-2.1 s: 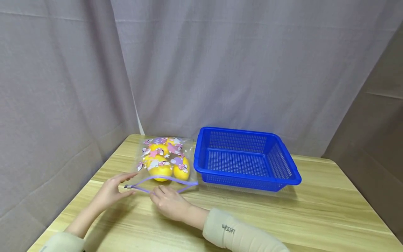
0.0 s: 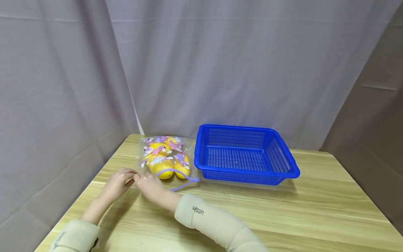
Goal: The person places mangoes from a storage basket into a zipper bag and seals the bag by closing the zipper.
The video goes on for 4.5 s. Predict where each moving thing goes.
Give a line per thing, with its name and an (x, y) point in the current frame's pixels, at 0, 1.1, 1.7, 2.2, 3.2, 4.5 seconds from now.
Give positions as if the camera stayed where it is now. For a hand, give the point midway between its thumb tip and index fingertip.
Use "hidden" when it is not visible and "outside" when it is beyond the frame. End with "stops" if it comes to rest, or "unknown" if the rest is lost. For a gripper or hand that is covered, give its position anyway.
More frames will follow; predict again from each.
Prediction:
left hand: (145, 178) (141, 179) (136, 178) (133, 176) (128, 172) (126, 173)
right hand: (146, 180) (150, 180) (160, 180) (167, 180) (184, 181) (191, 186)

